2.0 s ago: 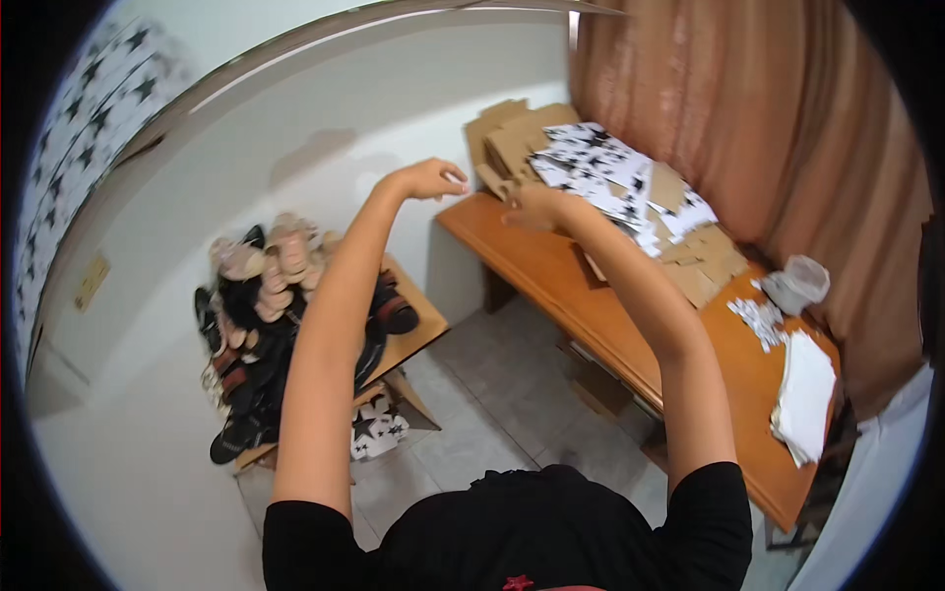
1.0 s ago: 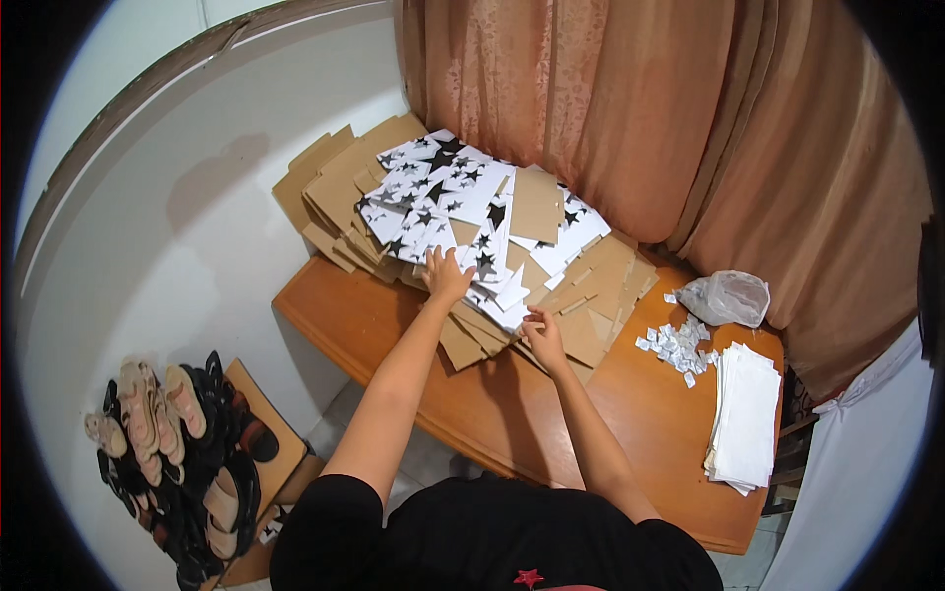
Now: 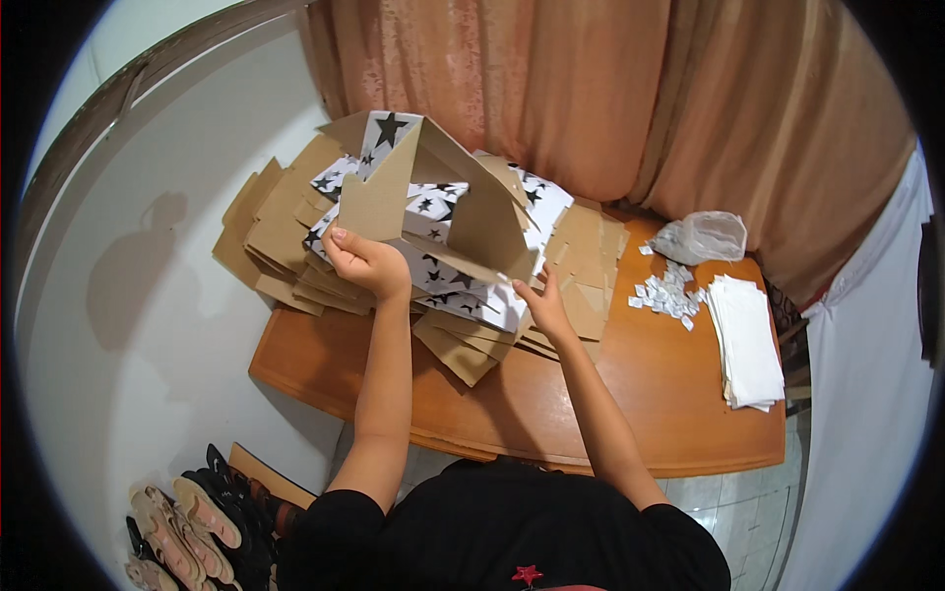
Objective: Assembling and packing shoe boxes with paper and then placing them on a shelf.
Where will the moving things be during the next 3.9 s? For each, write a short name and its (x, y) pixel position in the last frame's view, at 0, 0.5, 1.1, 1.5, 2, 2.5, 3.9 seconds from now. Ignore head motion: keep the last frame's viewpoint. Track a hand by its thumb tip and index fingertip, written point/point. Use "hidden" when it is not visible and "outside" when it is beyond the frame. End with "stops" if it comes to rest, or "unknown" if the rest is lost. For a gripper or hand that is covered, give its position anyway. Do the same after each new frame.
white star-patterned shoe box: (440, 229) (618, 307) (666, 394) (661, 398) (666, 399) (662, 403) (662, 394)
left hand: (335, 231)/(349, 220) (503, 288)/(526, 281) (548, 379)/(557, 366) (565, 386)/(572, 375) (625, 416)/(583, 386) (623, 450)/(589, 381) (654, 436)/(643, 391)
right hand: (515, 280)/(541, 265) (670, 380)/(675, 374) (738, 408)/(738, 389) (726, 398)/(728, 387) (723, 403)/(728, 395) (711, 407)/(729, 374) (693, 396)/(717, 371)

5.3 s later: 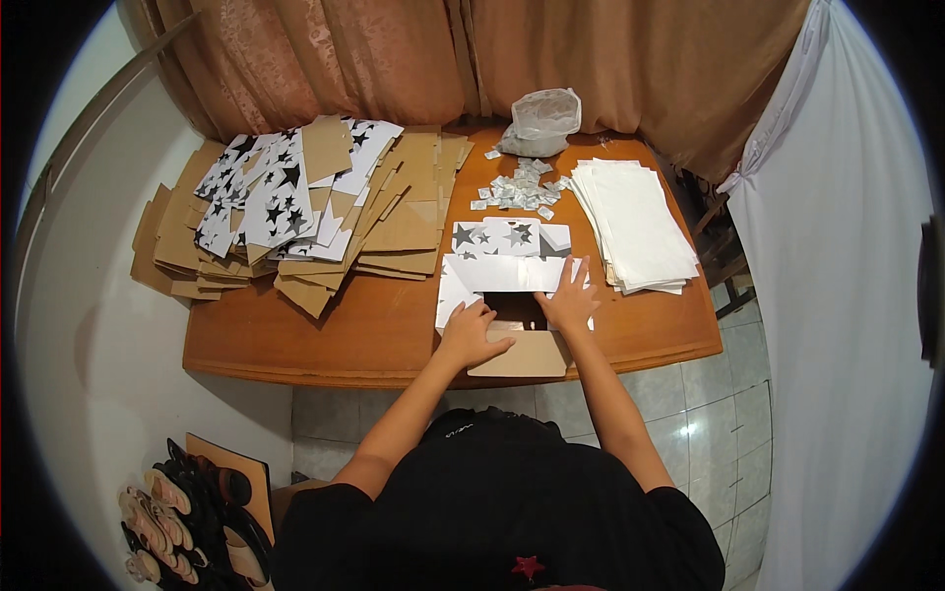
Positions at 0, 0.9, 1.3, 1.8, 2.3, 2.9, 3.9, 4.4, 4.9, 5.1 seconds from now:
white star-patterned shoe box: (512, 293) (512, 291) (512, 292) (515, 294) (521, 262) (496, 274) (516, 255) (508, 254) stops
left hand: (509, 344)/(493, 313) (478, 291)/(458, 265) (474, 296)/(454, 267) (452, 310)/(445, 323) (491, 285)/(437, 257) (557, 336)/(580, 314) (461, 284)/(438, 264) (561, 266)/(554, 241) (605, 255)/(603, 240) (614, 253)/(609, 251)
right hand: (538, 296)/(573, 257) (554, 282)/(572, 262) (553, 299)/(570, 264) (573, 289)/(591, 283) (581, 290)/(591, 282) (576, 272)/(579, 274) (593, 274)/(592, 268) (626, 290)/(630, 278) (630, 284)/(632, 277) (639, 270)/(641, 267)

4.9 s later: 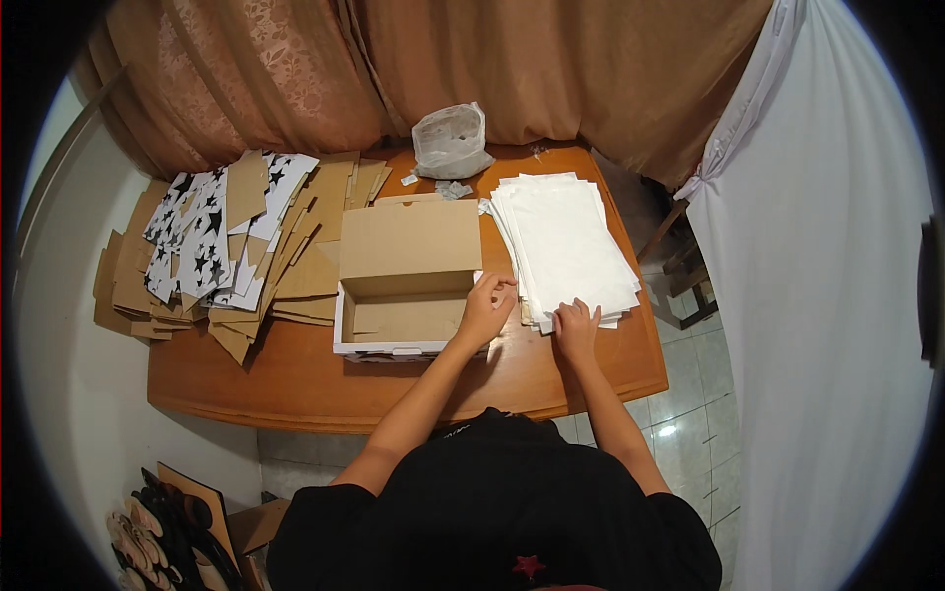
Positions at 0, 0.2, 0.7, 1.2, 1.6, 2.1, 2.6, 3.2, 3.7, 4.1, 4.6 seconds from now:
white tissue paper sheet: (565, 247) (565, 247) (558, 278) (428, 280) (419, 288) (413, 280) (416, 280) (411, 278) (406, 286) (402, 284) (401, 293)
left hand: (512, 296)/(510, 279) (526, 291)/(524, 286) (529, 276)/(533, 272) (387, 290)/(394, 277) (372, 301)/(360, 289) (446, 340)/(446, 332) (449, 333)/(447, 337) (449, 329)/(453, 335) (452, 335)/(445, 345) (445, 337)/(435, 329) (461, 263)/(448, 238)
right hand: (558, 317)/(560, 309) (565, 304)/(567, 300) (523, 342)/(526, 336) (474, 294)/(476, 274) (436, 278)/(433, 253) (435, 277)/(433, 247) (438, 284)/(435, 249) (450, 273)/(458, 239) (441, 272)/(447, 242) (444, 257)/(453, 228) (478, 225)/(480, 215)

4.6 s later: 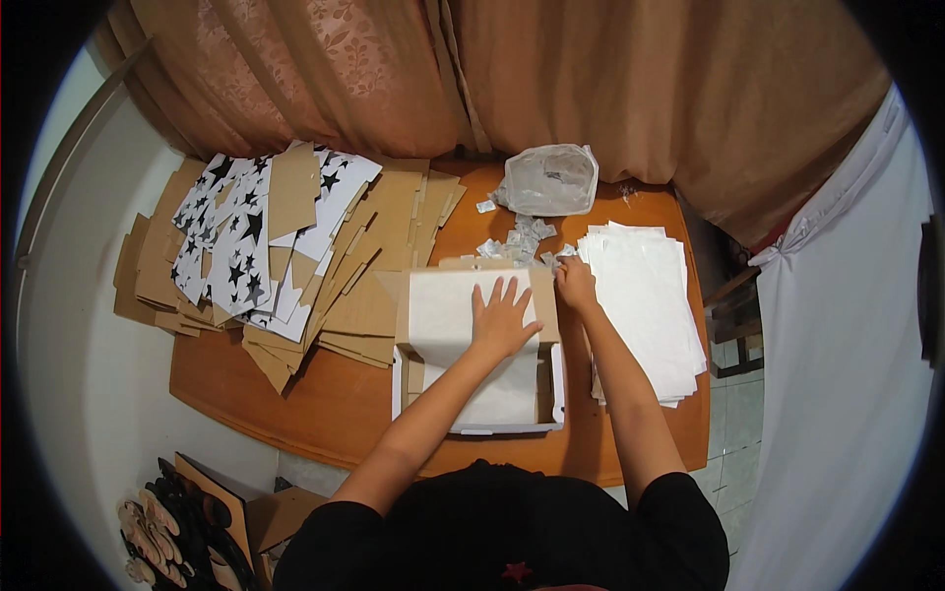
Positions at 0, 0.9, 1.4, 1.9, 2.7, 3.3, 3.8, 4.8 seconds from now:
white tissue paper sheet: (472, 350) (471, 352) (463, 375) (455, 388) (446, 440) (458, 455) (463, 472) (459, 440)
small silica gel packet: (563, 257) (541, 295) (475, 380) (475, 380) hidden hidden hidden hidden
left hand: (541, 324)/(529, 290) (432, 300)/(401, 281) (438, 292)/(414, 273) (430, 306)/(427, 297) (413, 348)/(423, 335) (482, 392)/(493, 371) (472, 378)/(479, 356) (427, 350)/(431, 345)
right hand: (558, 270)/(560, 258) (547, 297)/(543, 292) (529, 303)/(541, 282) (538, 310)/(551, 287) (548, 347)/(546, 348) (553, 362)/(546, 359) (533, 374)/(532, 354) (549, 346)/(544, 340)

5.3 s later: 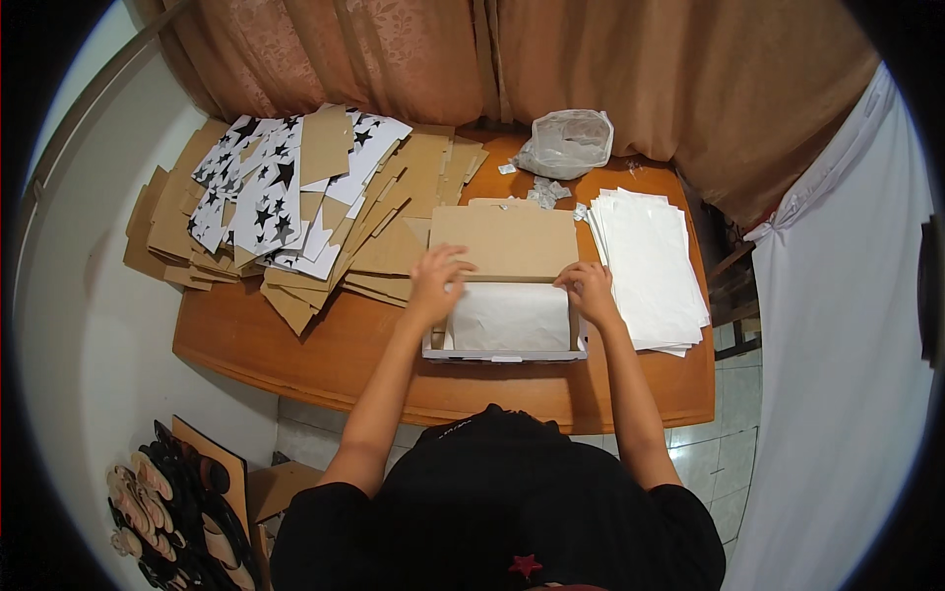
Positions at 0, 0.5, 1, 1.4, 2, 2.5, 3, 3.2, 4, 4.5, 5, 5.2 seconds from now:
white star-patterned shoe box: (503, 290) (509, 287) (539, 315) (540, 316) (539, 298) (539, 293) (540, 289) (542, 286) stops
left hand: (458, 281)/(472, 274) (467, 306)/(459, 279) (485, 340)/(465, 287) (489, 327)/(463, 302) (522, 351)/(513, 326) (519, 358)/(520, 335) (516, 355)/(521, 328) (519, 355)/(522, 324) (515, 354)/(522, 324) (518, 323)/(522, 306) (525, 318)/(525, 307) (524, 317)/(524, 307)
right hand: (570, 286)/(563, 286) (589, 249)/(590, 247) (642, 286)/(616, 280) (619, 343)/(614, 334) (574, 332)/(591, 306) (574, 328)/(580, 309) (578, 325)/(581, 311) (575, 324)/(582, 310) (555, 319)/(559, 310) (559, 324)/(556, 313) (540, 322)/(542, 319) (539, 322)/(540, 319)

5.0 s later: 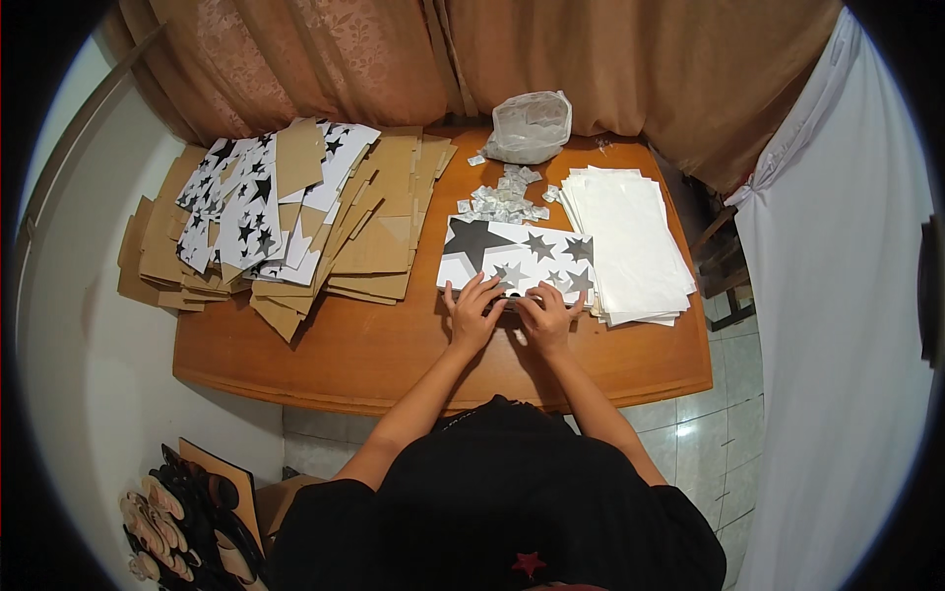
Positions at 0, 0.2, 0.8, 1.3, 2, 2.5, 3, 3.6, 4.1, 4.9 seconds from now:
white star-patterned shoe box: (517, 263) (516, 263) (515, 264) (507, 268) (493, 321) (324, 496) hidden hidden hidden hidden
left hand: (504, 303)/(502, 292) (503, 302)/(502, 293) (503, 300)/(501, 293) (498, 302)/(496, 297) (510, 383)/(471, 368) (388, 553)/(335, 536) unknown
right hand: (519, 305)/(520, 303) (518, 305)/(519, 303) (518, 296)/(521, 289) (549, 259)/(565, 237) (535, 342)/(527, 319) (439, 529)/(391, 460) unknown

